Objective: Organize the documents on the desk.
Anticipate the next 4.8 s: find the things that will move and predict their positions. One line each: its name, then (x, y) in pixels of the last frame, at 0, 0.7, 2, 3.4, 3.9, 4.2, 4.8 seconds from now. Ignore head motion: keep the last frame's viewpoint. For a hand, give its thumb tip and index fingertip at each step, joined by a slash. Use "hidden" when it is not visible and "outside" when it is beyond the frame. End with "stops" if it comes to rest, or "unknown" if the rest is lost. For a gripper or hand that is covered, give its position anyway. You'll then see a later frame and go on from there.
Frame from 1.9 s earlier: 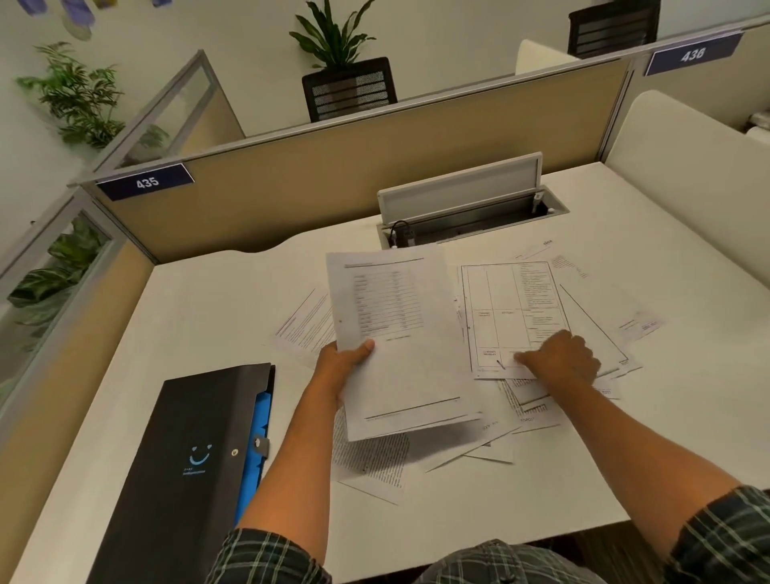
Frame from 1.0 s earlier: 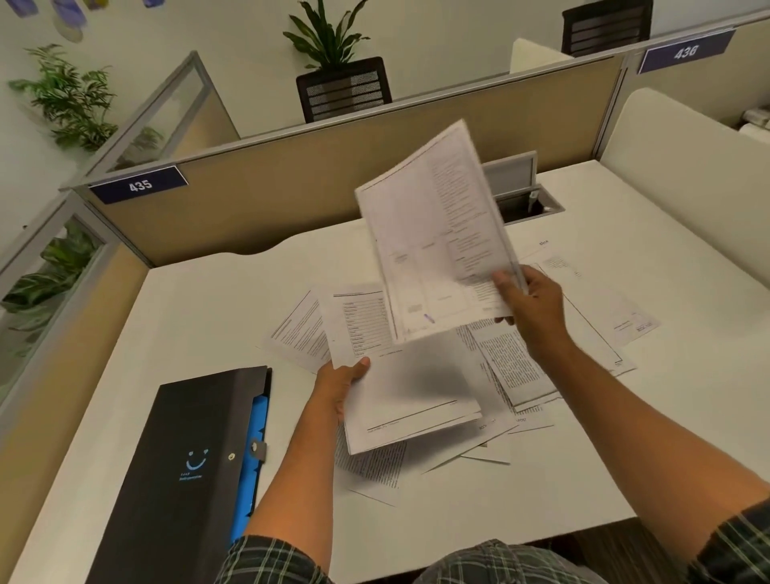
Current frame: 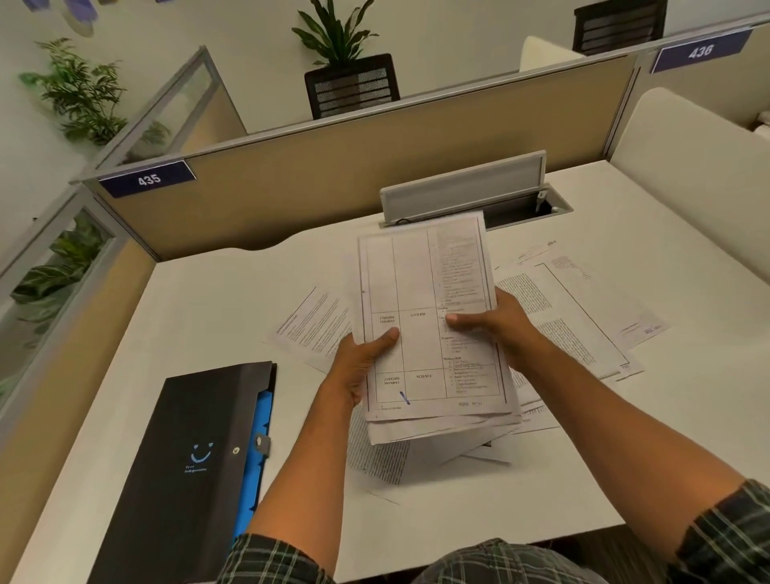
stack of printed papers: (431, 331) (421, 331) (412, 368) (420, 372) (420, 377) (423, 369) (442, 356)
sheet with a large table: (430, 315) (421, 331) (412, 364) hidden hidden hidden hidden
two-column text sheet: (547, 328) (547, 328) (499, 304) (410, 357) (409, 372) (417, 367) (454, 349)
bordered title sheet: (579, 323) (579, 323) (499, 301) (454, 304) (445, 341) (450, 345) (448, 338)
left hand: (400, 335)/(392, 320) (400, 348)/(389, 332) (383, 359)/(375, 351) (378, 352)/(377, 370) unknown
right hand: (448, 323)/(453, 295) (451, 331)/(454, 311) (512, 333)/(508, 335) (488, 314)/(492, 308) (457, 342)/(460, 342) (468, 352)/(465, 348) (476, 348)/(470, 335)

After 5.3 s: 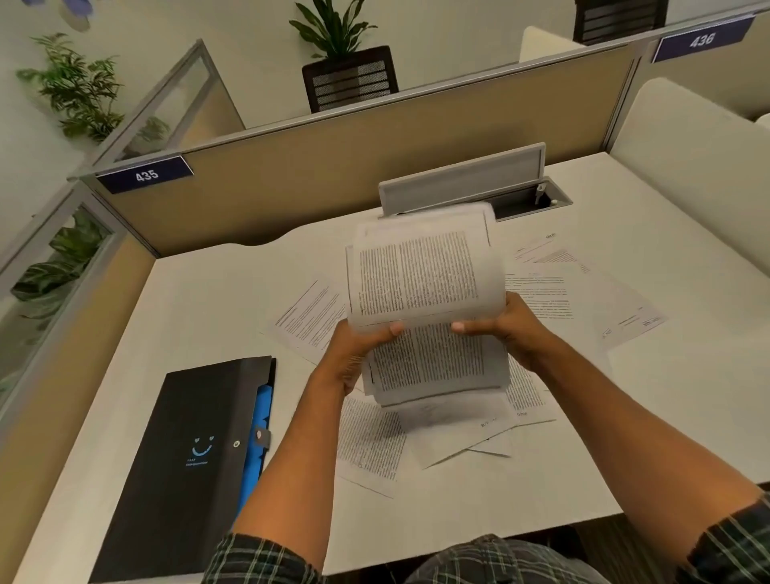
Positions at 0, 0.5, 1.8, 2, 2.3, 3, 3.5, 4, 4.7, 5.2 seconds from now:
stack of printed papers: (431, 315) (429, 326) (430, 363) (417, 371) (414, 376) stops
two-column text sheet: (430, 317) (425, 332) (430, 360) (417, 365) (414, 373) (413, 377) (411, 379) hidden hidden hidden
two-column text sheet: (508, 359) (508, 359) (508, 359) (508, 359) (508, 359) (494, 344) (499, 252) (427, 343) (430, 365) (428, 384)
half-page text sheet: (551, 328) (551, 328) (551, 328) (547, 326) (551, 317) (528, 301) (586, 186) (461, 265) (531, 186) (432, 341)
left hand: (400, 329)/(395, 312) (402, 340)/(394, 318) (399, 366)/(397, 356) (387, 375)/(385, 364) (386, 382)/(383, 372) (388, 388)/(382, 377) (385, 386)/(380, 376) (372, 359)/(384, 361) (378, 358)/(385, 362) (366, 359)/(379, 360)
right hand: (456, 325)/(452, 301) (457, 328)/(457, 295) (511, 337)/(553, 330) (531, 358)/(600, 350) (543, 359)/(604, 356) (515, 361)/(524, 348) (522, 260)/(530, 246) (485, 318)/(483, 314) (527, 230)/(520, 220) (488, 310)/(487, 294)

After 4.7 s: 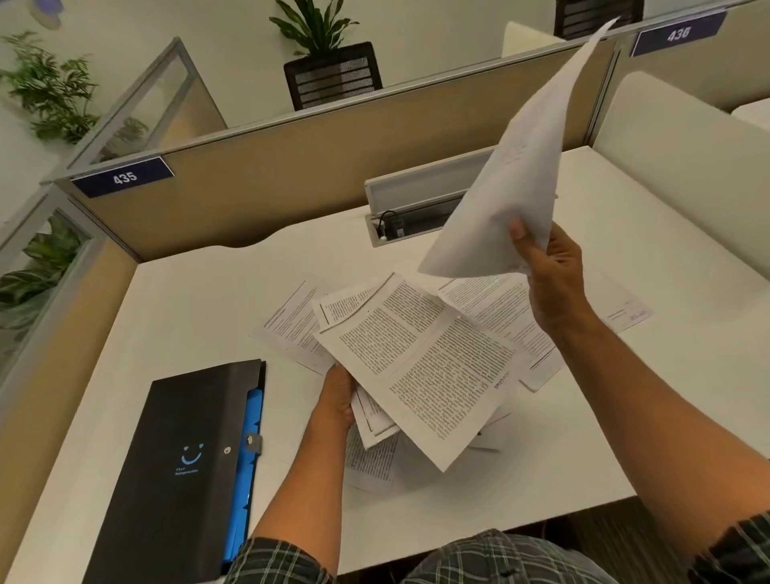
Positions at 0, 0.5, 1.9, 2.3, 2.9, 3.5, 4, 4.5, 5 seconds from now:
stack of printed papers: (401, 379) (403, 377) (422, 342) (418, 325) (416, 340) (420, 361) (413, 380) (416, 376) (418, 372)
two-column text sheet: (421, 365) (421, 381) hidden hidden hidden hidden hidden hidden hidden
half-page text sheet: (517, 181) (423, 339) (426, 336) (418, 325) (416, 342) (420, 361) (413, 380) (416, 376) (418, 370)
sheet with several paragraphs: (511, 317) (511, 317) (511, 317) (511, 317) (511, 317) (511, 317) (508, 306) (505, 307) (462, 300)
left hand: (370, 358)/(377, 362) (357, 359)/(371, 360) (379, 323)/(374, 310) (395, 333)/(384, 308) (396, 361)/(383, 339) (394, 367)/(387, 353) (387, 377)/(382, 370) (382, 376)/(381, 373) (383, 374)/(365, 339)
right hand: (515, 225)/(507, 215) (478, 306)/(477, 290) (452, 315)/(447, 311) (440, 306)/(441, 286) (443, 333)/(442, 309) (479, 329)/(481, 315) (492, 360)/(514, 329) (513, 365)/(500, 317) (473, 332)/(465, 294)

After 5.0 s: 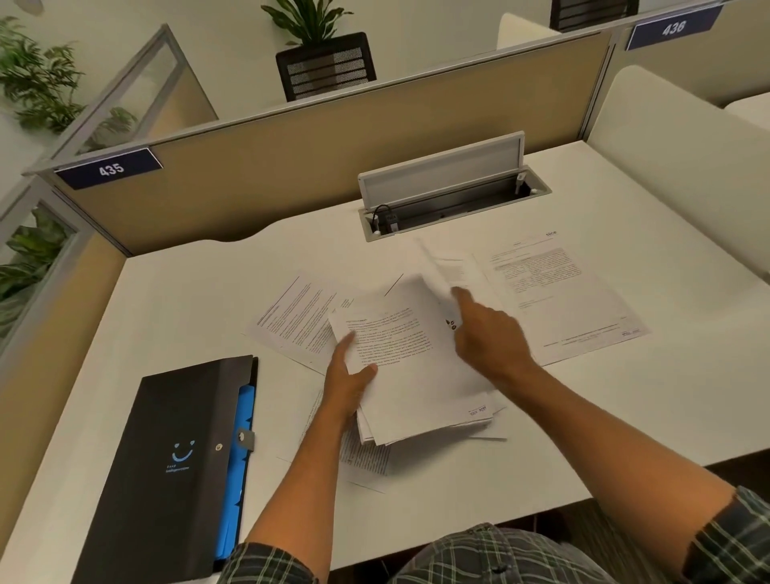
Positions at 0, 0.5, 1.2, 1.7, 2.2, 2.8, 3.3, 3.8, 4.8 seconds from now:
stack of printed papers: (411, 367) (414, 375) (416, 375) (414, 376) (409, 377) (403, 364) (411, 345) (408, 343) (419, 334)
half-page text sheet: (411, 365) (411, 390) (413, 381) (412, 376) (403, 383) hidden hidden hidden hidden
sheet with several paragraphs: (457, 295) (408, 336) (436, 320) (412, 318) (390, 315) hidden hidden hidden hidden
letter with slice letterhead: (557, 297) (557, 297) (557, 294) (434, 293) (440, 319) (400, 355) (411, 345) (408, 344) (417, 337)
left hand: (376, 369)/(358, 334) (371, 333)/(381, 338) (389, 373)/(379, 356) (378, 349)/(380, 354) (377, 352)/(376, 354) (375, 360)/(364, 346) (378, 341)/(372, 320) (372, 332)/(369, 317) (380, 323)/(368, 304)
right hand: (467, 327)/(459, 289) (430, 363)/(422, 334) (565, 338)/(565, 321) (450, 354)/(428, 342) (444, 378)/(439, 349) (417, 375)/(407, 357) (458, 289)/(441, 306) (474, 287)/(436, 309) (443, 304)/(441, 286)

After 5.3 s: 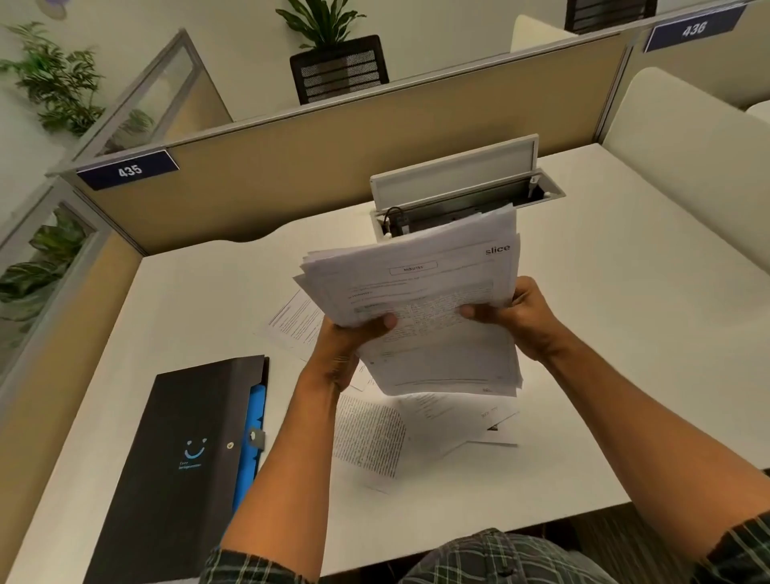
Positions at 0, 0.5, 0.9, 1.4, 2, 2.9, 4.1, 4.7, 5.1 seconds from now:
stack of printed papers: (427, 313) (441, 331) (439, 317) (406, 352) (389, 369) stops
letter with slice letterhead: (427, 317) (441, 335) (438, 319) (406, 352) (389, 369) stops
sheet with colorful logo: hidden hidden hidden hidden (442, 366) (444, 366) (459, 356) (455, 351) (453, 332)
sheet with black illustrations: (470, 334) (470, 334) (470, 334) (470, 334) (470, 334) (470, 334) (492, 332) stops
left hand: (390, 321)/(384, 280) (419, 344)/(409, 313) (416, 331)/(407, 312) (387, 370)/(381, 358) (375, 389)/(368, 377) stops
right hand: (465, 305)/(459, 280) (476, 343)/(469, 314) (464, 323)/(467, 306) (467, 336)/(468, 325) (455, 379)/(483, 357) (463, 377)/(480, 349) (468, 365)/(507, 349) (463, 360)/(471, 346) (446, 291)/(449, 265)

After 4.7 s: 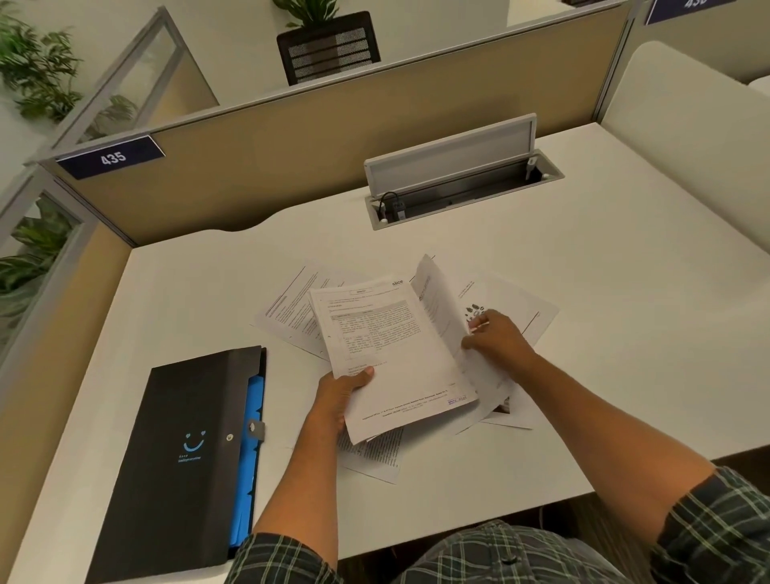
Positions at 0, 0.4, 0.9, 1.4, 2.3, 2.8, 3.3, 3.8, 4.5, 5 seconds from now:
stack of printed papers: (389, 358) (391, 359) (392, 342) (418, 348) (411, 328) (392, 343) (393, 340) (394, 331) (430, 353) (418, 313)
letter with slice letterhead: (389, 358) (391, 359) (374, 340) hidden hidden hidden hidden hidden hidden hidden
sheet with colorful logo: (455, 337) (454, 319) (422, 341) (428, 346) (411, 325) (392, 341) (393, 338) (379, 326) hidden hidden
sheet with black illustrations: (491, 321) (491, 321) (491, 321) (491, 321) (491, 321) (472, 315) (457, 234) (418, 288) (429, 341) (416, 311)
left hand: (375, 375)/(369, 365) (379, 379)/(373, 368) (375, 350)/(371, 340) (350, 323)/(379, 325) (384, 348)/(379, 332) (368, 362)/(365, 346) (371, 363)/(367, 348) (376, 337)/(367, 322) (384, 355)/(391, 352) (397, 335)/(386, 315)
right hand: (463, 346)/(471, 331) (445, 276)/(447, 250) (456, 316)/(464, 310) (449, 314)/(457, 314) (465, 288)/(470, 305) (519, 329)/(538, 313) (517, 219)/(521, 217) (478, 289)/(493, 279) (463, 308)/(449, 324) (457, 318)/(459, 286)

